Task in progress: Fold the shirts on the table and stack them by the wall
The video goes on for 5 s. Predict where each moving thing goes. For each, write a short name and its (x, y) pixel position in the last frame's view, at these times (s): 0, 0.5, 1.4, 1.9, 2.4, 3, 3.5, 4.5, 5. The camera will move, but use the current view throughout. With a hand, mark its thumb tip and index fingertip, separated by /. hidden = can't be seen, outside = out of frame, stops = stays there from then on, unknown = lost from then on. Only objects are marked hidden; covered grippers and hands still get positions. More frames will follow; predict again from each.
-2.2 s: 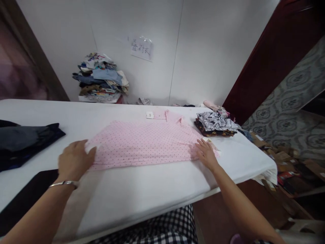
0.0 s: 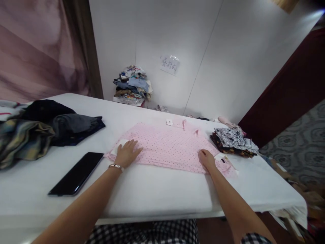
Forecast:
pink polka-dot shirt: (165, 148) (165, 146) (165, 149) (169, 151) (167, 152) (165, 153) (163, 154) (170, 151) (170, 151)
left hand: (141, 149)/(137, 143) (127, 155)/(135, 152) (131, 154)/(134, 152) (151, 150)/(149, 142) (149, 152)/(149, 145) (153, 150)/(151, 142) (154, 150)/(151, 143) (150, 130)/(154, 127) (146, 130)/(148, 134)
right hand: (200, 152)/(199, 151) (200, 169)/(194, 163) (201, 173)/(196, 164) (202, 133)/(201, 135) unknown

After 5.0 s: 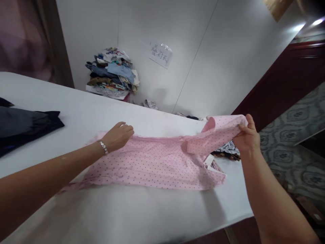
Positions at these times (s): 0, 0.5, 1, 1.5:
pink polka-dot shirt: (157, 161) (155, 166) (153, 167) (135, 167)
left hand: (126, 134)/(129, 139) (116, 145)/(122, 147) (129, 152)/(130, 148) (180, 184)/(179, 172)
right hand: (238, 126)/(248, 116) (241, 162)/(250, 148) (234, 159)/(238, 143) (189, 172)/(178, 156)

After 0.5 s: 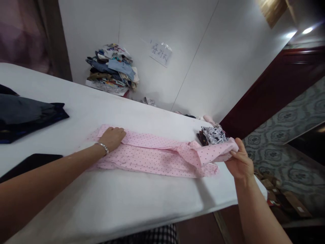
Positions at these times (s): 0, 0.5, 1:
pink polka-dot shirt: (155, 155) (153, 155) (138, 153)
left hand: (119, 137)/(123, 139) (131, 142)/(131, 140) (176, 167)/(176, 160)
right hand: (230, 151)/(238, 140) (224, 148)/(228, 135) (185, 158)/(176, 145)

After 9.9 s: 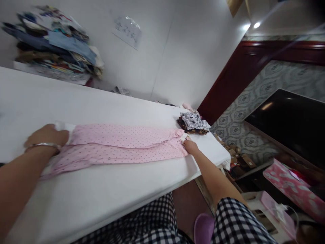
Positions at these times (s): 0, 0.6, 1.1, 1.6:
pink polka-dot shirt: (127, 144) (139, 147) (148, 147) (156, 148)
right hand: (183, 144)/(184, 146) (159, 139)/(157, 134) unknown

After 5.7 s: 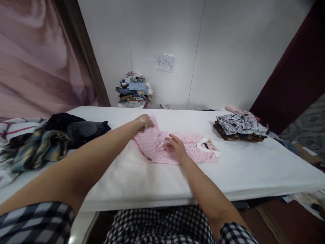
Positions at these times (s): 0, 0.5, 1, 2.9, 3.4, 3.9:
pink polka-dot shirt: (170, 148) (178, 149) (179, 148) (177, 149) (176, 144) (172, 118)
right hand: (169, 139)/(168, 135) (179, 139)/(176, 136) (184, 146)/(187, 135) (190, 157)/(189, 161) (185, 148)/(189, 154) (192, 129)/(190, 123)

